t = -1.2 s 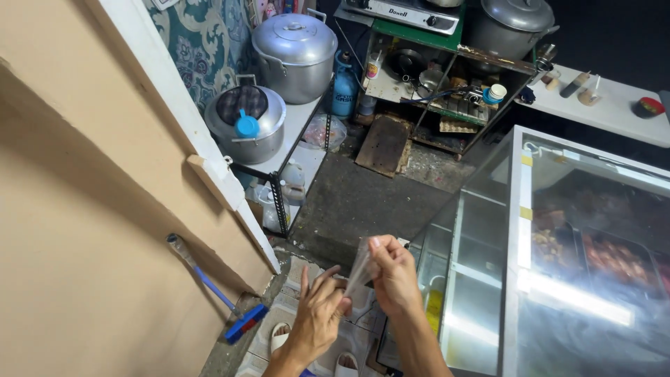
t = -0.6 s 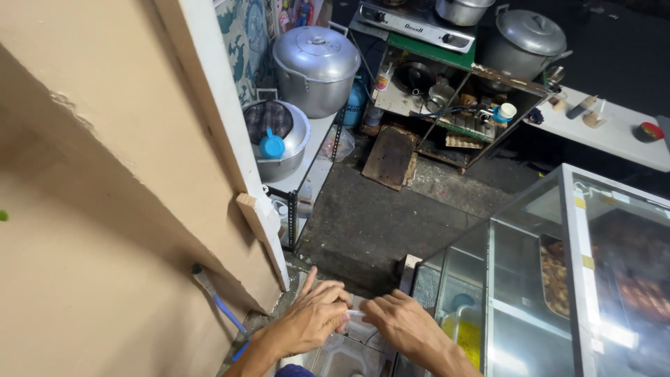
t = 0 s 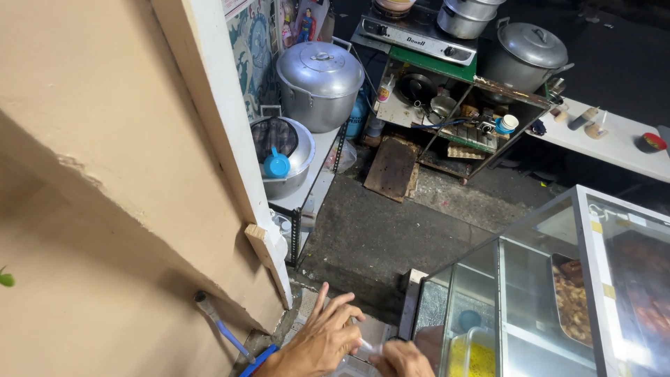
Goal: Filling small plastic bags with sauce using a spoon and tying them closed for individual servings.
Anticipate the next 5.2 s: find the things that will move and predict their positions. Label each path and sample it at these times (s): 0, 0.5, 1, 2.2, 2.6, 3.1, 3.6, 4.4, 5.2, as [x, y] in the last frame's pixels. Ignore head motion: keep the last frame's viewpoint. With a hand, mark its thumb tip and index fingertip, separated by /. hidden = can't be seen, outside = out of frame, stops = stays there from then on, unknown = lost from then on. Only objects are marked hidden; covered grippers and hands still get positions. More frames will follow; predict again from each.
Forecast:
small clear plastic bag of sauce: [366, 348] [376, 344] [370, 354] [376, 343] [374, 340] [397, 334] outside outside outside
left hand: [358, 343]/[354, 346] [380, 365]/[370, 360] [366, 353]/[366, 348] [389, 367]/[390, 339] [368, 326]/[362, 333] [397, 342]/[396, 336] outside outside outside
right hand: [369, 363]/[373, 362] [391, 336]/[381, 315] [384, 369]/outside [398, 348]/[385, 339] [386, 358]/[388, 362] [414, 326]/[412, 312] outside outside outside

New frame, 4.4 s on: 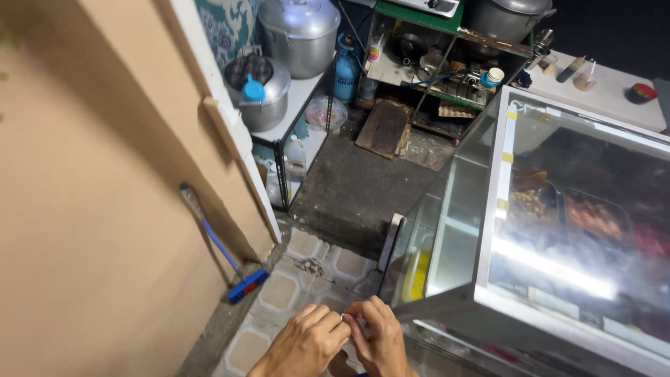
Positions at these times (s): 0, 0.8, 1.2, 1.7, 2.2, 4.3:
small clear plastic bag of sauce: [345, 318] outside outside outside hidden hidden
left hand: [337, 331]/[335, 341] outside outside outside outside outside
right hand: [348, 313]/[350, 318] outside outside outside unknown

